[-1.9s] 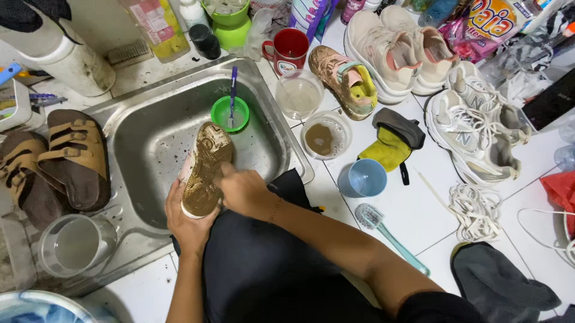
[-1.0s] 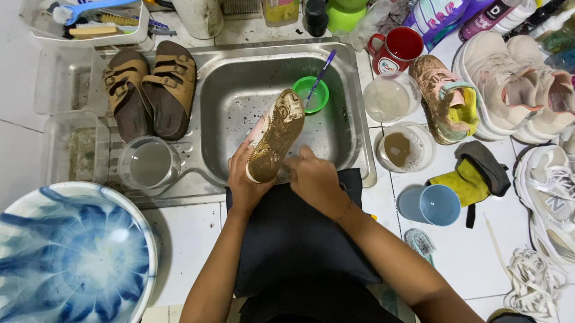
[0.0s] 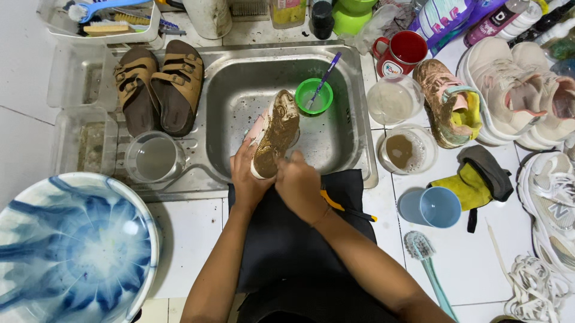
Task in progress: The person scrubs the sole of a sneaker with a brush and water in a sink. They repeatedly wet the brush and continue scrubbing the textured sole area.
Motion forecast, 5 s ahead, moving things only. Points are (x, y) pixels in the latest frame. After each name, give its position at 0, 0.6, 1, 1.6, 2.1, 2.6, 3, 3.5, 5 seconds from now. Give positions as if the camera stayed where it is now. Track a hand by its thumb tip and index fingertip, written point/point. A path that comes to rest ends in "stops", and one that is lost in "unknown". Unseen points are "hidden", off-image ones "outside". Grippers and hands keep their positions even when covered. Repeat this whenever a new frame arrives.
muddy pink child's sneaker: (274, 135) (274, 135) (276, 136) (274, 137) (276, 137) (278, 140) (278, 140) (279, 141) (283, 149)
left hand: (279, 168)/(257, 142) (277, 172)/(267, 145) stops
right hand: (278, 169)/(275, 163) (286, 164)/(281, 160) (292, 165)/(288, 162) (291, 163)/(288, 163) (286, 165)/(289, 169) (293, 167)/(292, 167) (287, 164)/(293, 165) (289, 185)/(285, 177) (289, 172)/(283, 167)

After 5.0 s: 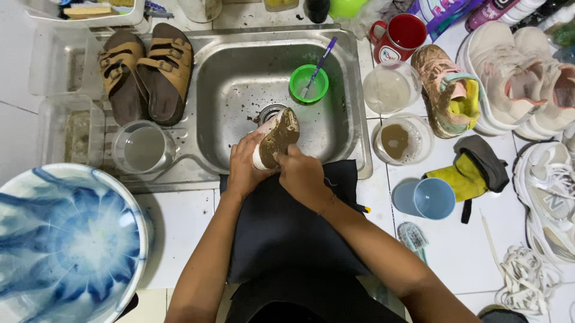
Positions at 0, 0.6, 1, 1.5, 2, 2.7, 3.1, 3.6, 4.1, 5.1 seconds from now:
muddy pink child's sneaker: (276, 138) (279, 140) (278, 139) (279, 138) (277, 139) (272, 143) (272, 144) (281, 137) (280, 139) (246, 138)
left hand: (276, 167)/(264, 135) (275, 172)/(263, 137) (275, 172)/(263, 136) (275, 171)/(265, 138) (276, 173)/(267, 140) (273, 172)/(268, 140) (274, 173)/(268, 140) (274, 171)/(268, 140) (276, 168)/(267, 133) (241, 158)/(243, 125)
right hand: (282, 163)/(275, 158) (289, 167)/(281, 164) (284, 159)/(283, 161) (284, 157)/(281, 156) (286, 148)/(288, 155) (276, 144)/(286, 155) (280, 143)/(291, 153) (275, 158)/(277, 160) (278, 151)/(293, 158) (260, 136)/(243, 128)

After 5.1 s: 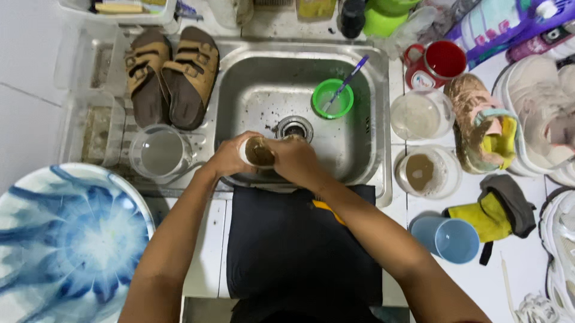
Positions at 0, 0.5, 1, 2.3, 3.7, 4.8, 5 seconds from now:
muddy pink child's sneaker: (264, 151) (267, 151) (264, 150) (264, 152) (271, 149) (278, 151) (278, 154)
right hand: (279, 150)/(262, 141) (278, 162)/(275, 160) (271, 159)/(270, 160) (280, 155)/(281, 158) (278, 160)/(282, 168) (349, 251)/(380, 239) (405, 248)/(491, 283)

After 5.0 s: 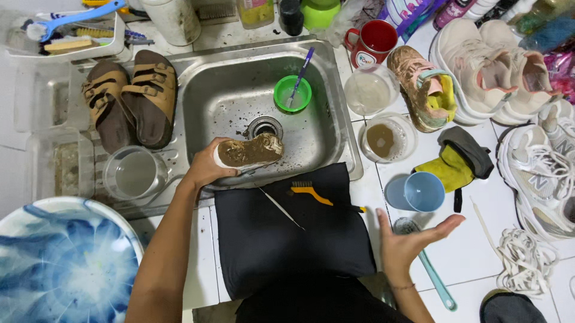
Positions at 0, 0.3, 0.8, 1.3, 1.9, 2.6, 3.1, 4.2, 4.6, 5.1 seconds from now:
muddy pink child's sneaker: (249, 153) (246, 145) (244, 130) (239, 134) (234, 135) (238, 150) (238, 152) stops
thin metal pick tool: (282, 208) (282, 208) (282, 208) (282, 208) (282, 208) (282, 208) (265, 193) (238, 158) stops
light blue plastic cup: (417, 192) (419, 185) (277, 119) (290, 112) (331, 121) (414, 181) stops
left hand: (238, 173)/(231, 142) (239, 166)/(236, 129) (238, 151)/(239, 110) (231, 154)/(226, 113) (227, 153)/(222, 113) (231, 172)/(221, 143) (236, 177)/(224, 143) stops
right hand: (381, 210)/(457, 220) (392, 191)/(441, 185) (281, 147)/(277, 96) (292, 140)/(293, 89) (327, 143)/(349, 103) (424, 193)/(469, 176) (269, 201)/(276, 198) (242, 155)/(241, 156) (244, 152)/(245, 157) (248, 153)/(251, 158)

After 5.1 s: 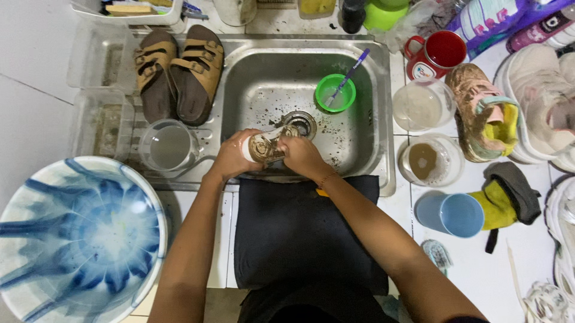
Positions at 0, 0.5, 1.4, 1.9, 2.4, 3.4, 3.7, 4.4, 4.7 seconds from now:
muddy pink child's sneaker: (270, 145) (269, 143) (268, 145) (268, 144) (268, 145) (269, 144) (269, 145) (258, 152) (266, 150)
thin metal pick tool: (276, 149) hidden hidden hidden (272, 153) (274, 155) (274, 155) (268, 144) (265, 139)
right hand: (283, 148)/(285, 153) (274, 151)/(270, 154) (278, 155)/(277, 157) (282, 155)/(274, 153) (284, 152)/(283, 153) (281, 152)/(279, 157) (281, 154)/(283, 157) (264, 141)/(268, 143) (271, 136)/(275, 139)

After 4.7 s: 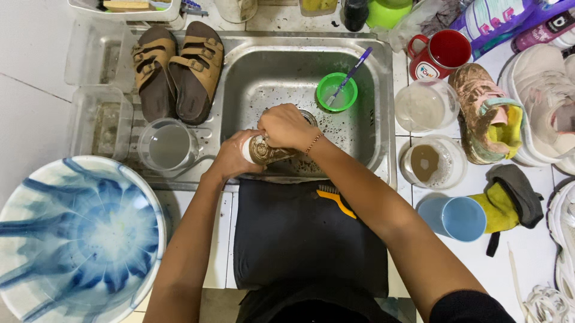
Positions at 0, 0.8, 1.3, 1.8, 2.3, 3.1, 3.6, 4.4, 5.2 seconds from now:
thin metal pick tool: (265, 139) (268, 137) (271, 137) (274, 138) stops
right hand: (271, 135)/(275, 139) (275, 128)/(280, 136) (278, 150)/(283, 150) (276, 132)/(270, 135) (277, 133)/(275, 136) (276, 135)/(273, 139) stops

